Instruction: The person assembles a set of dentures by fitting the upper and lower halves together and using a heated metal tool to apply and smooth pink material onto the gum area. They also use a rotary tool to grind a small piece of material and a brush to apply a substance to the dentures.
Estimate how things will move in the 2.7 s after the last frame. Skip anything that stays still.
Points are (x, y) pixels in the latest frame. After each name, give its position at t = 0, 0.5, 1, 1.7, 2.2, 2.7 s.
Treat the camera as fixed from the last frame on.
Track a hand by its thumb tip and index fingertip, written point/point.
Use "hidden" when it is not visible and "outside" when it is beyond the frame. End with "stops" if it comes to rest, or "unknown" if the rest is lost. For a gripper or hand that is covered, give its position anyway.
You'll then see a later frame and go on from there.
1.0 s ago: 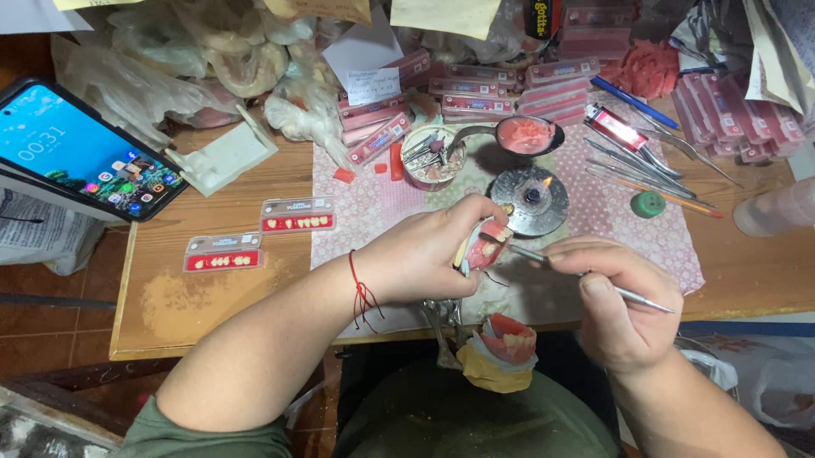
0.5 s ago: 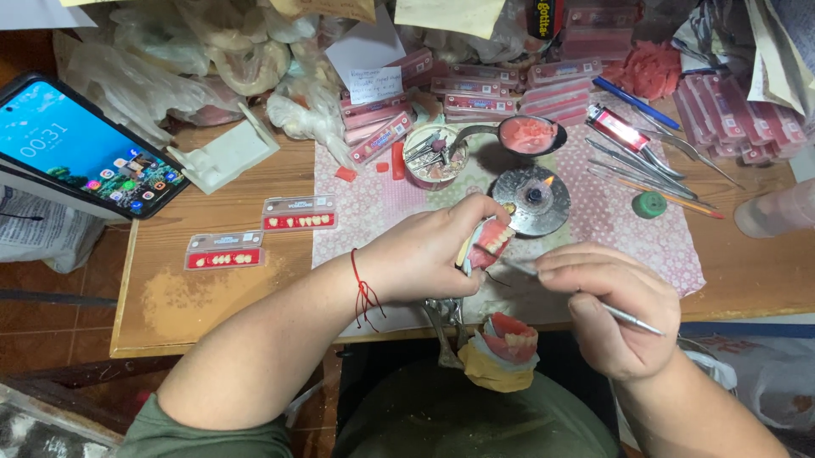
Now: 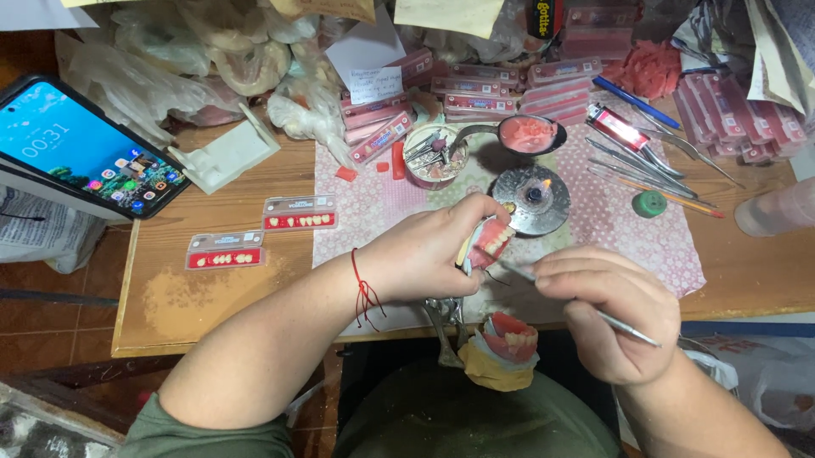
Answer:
metal wax carving tool: (577, 302) (583, 291) (584, 285) (608, 279) (626, 161) (615, 162)
right hand: (575, 305)/(545, 289) (596, 302)/(566, 281) (601, 294)/(567, 276) (614, 285)/(585, 273) (643, 157)/(620, 150) (632, 160)/(606, 152)

